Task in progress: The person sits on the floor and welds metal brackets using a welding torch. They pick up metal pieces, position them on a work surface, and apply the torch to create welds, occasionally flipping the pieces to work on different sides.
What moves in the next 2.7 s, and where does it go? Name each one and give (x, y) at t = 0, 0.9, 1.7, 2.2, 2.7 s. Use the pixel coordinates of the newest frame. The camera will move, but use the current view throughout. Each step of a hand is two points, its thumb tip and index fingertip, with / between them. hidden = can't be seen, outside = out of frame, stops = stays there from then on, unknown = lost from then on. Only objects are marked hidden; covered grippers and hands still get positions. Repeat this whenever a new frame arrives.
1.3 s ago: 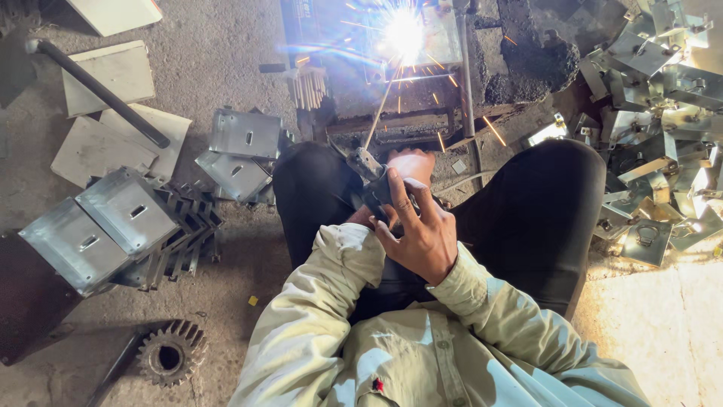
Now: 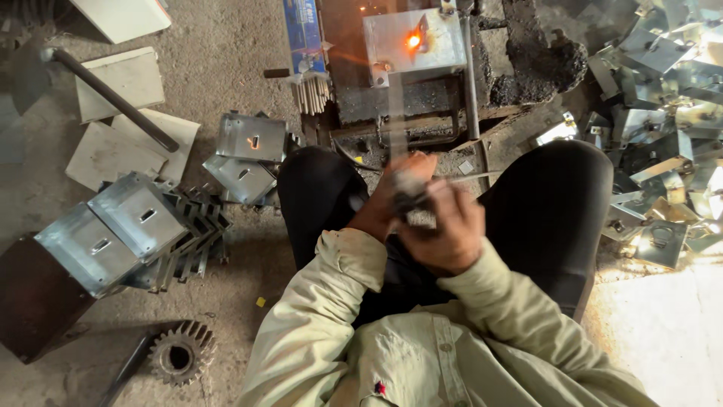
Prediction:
welding electrode holder with rod: (413, 198) (597, 236) (593, 219) (593, 219) hidden
left hand: (431, 181)/(428, 172) (356, 100)/(333, 26) (621, 173)/(635, 136) (275, 151)/(256, 133) (221, 216)/(182, 207)
right hand: (401, 220)/(434, 185) (632, 204)/(634, 203) (464, 200)/(464, 187) (450, 212)/(447, 199) (436, 164)/(434, 155)

